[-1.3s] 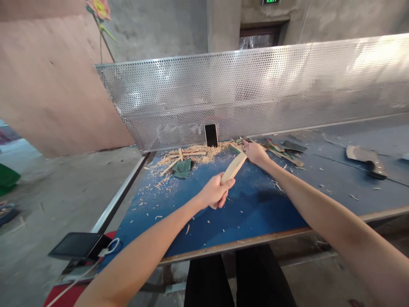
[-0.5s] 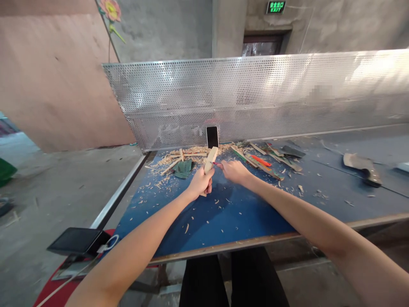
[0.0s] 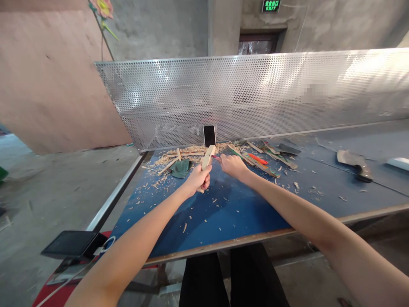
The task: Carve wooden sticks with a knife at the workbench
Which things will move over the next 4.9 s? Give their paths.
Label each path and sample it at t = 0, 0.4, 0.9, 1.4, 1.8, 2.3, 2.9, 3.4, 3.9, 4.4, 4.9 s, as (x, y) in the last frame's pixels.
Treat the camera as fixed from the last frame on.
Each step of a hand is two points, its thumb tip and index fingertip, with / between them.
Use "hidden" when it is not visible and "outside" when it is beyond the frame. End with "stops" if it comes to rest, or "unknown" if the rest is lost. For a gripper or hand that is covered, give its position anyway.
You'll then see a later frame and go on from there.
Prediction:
wide pale wooden slat: (206, 163) (222, 174) (205, 168) (202, 167) (206, 169) (219, 178) (223, 182) (216, 176) (255, 155) stops
narrow wooden stick with blue-green paint: (242, 156) (242, 156) (242, 156) (242, 156) (242, 156) (239, 151) (236, 142) (242, 137) (280, 108) (219, 149) (216, 159)
slim red carving knife: (219, 159) (244, 144) (224, 156) (224, 155) (241, 150) (242, 150) (245, 145) (246, 144) (261, 134) (226, 152) (224, 155)
left hand: (215, 165)/(209, 170) (228, 179)/(223, 182) (216, 169)/(207, 174) (212, 170)/(204, 172) (215, 174)/(208, 172) (220, 187)/(213, 186) (221, 192)/(220, 187) (217, 183)/(215, 179) (231, 148)/(230, 147) (207, 149)/(208, 154) (209, 152)/(207, 156)
right hand: (217, 159)/(222, 160) (243, 144)/(244, 150) (222, 156)/(226, 163) (223, 158)/(225, 159) (241, 157)/(242, 152) (239, 156)/(240, 153) (235, 145)/(243, 148) (232, 146)/(244, 148) (244, 135)/(254, 140) (214, 160)/(226, 158) (213, 165)/(223, 162)

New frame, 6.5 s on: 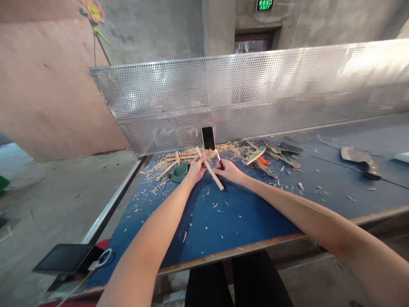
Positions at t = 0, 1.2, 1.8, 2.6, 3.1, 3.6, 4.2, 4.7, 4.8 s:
narrow wooden stick with blue-green paint: (210, 169) (210, 171) (201, 173) stops
slim red carving knife: (220, 160) (218, 161) (215, 174) (213, 182) (214, 189) (214, 192) (213, 183) (215, 188) (216, 192)
left hand: (205, 152)/(205, 156) (203, 154)/(208, 154) (201, 150)/(200, 158) (200, 149)/(198, 160) (196, 148)/(198, 160) (197, 149)/(199, 160) stops
right hand: (210, 171)/(221, 167) (211, 169)/(220, 169) (216, 176)/(215, 179) (211, 182)/(214, 186) (213, 188)/(218, 193) (216, 189)/(218, 194) (211, 183)/(212, 186) (214, 188)/(215, 193) (216, 189)/(218, 193)

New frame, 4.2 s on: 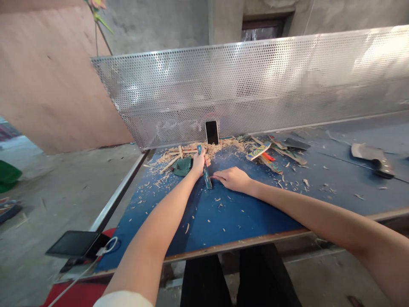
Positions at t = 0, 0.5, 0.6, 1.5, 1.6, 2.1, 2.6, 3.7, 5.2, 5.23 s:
slim red carving knife: (215, 177) (217, 182) (218, 187) (218, 171) (219, 171) (219, 176) stops
left hand: (205, 144)/(203, 155) (203, 143)/(203, 155) (202, 142)/(202, 155) (203, 144)/(201, 154) (203, 145)/(201, 154) (203, 145)/(201, 155) (205, 146)/(202, 154) (199, 142)/(202, 153) (197, 144)/(201, 154) (196, 144)/(201, 154)
right hand: (214, 178)/(215, 180) (217, 182)/(218, 187) (219, 183)/(220, 187) (217, 171)/(218, 171) (218, 171)/(218, 172) (217, 176)/(219, 177) stops

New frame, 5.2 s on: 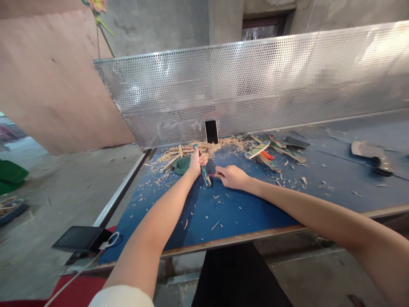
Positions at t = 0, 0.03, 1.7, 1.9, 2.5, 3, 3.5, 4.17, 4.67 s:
slim red carving knife: (217, 176) (218, 176) (216, 178) (216, 177) (215, 176) (216, 185) (213, 174) stops
right hand: (217, 174)/(218, 176) (217, 175)/(218, 176) (216, 178)/(217, 180) (215, 177)/(215, 177) (212, 176)/(217, 179) (213, 182)/(219, 185) (211, 175)/(211, 172) (213, 176)/(217, 180) (211, 176)/(214, 179)

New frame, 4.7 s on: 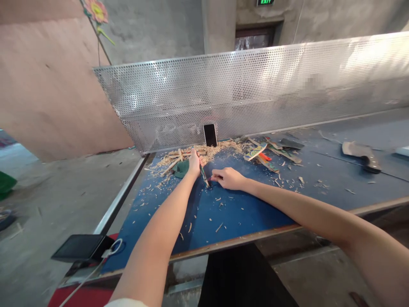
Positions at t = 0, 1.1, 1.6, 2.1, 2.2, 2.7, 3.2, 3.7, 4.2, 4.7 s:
right hand: (212, 178)/(216, 181) (215, 173)/(218, 175) (221, 178)/(222, 181) (213, 177)/(216, 179) (213, 177)/(217, 179) (216, 174)/(219, 176) (217, 183)/(221, 185) (219, 173)/(222, 175) (208, 154)/(211, 152) (204, 143)/(213, 137)

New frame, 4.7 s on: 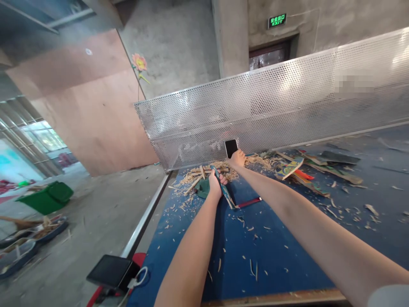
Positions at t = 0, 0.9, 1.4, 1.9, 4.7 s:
slim red carving knife: (248, 203) (248, 203) (248, 203) (248, 203) (239, 194)
left hand: (214, 167)/(219, 172) (215, 167)/(220, 172) (216, 167)/(220, 172) (215, 166)/(220, 171) (222, 162)/(223, 170)
right hand: (228, 159)/(237, 152) (229, 158)/(237, 152) (230, 159)/(237, 151) (239, 188)/(237, 187) (236, 192)/(240, 195)

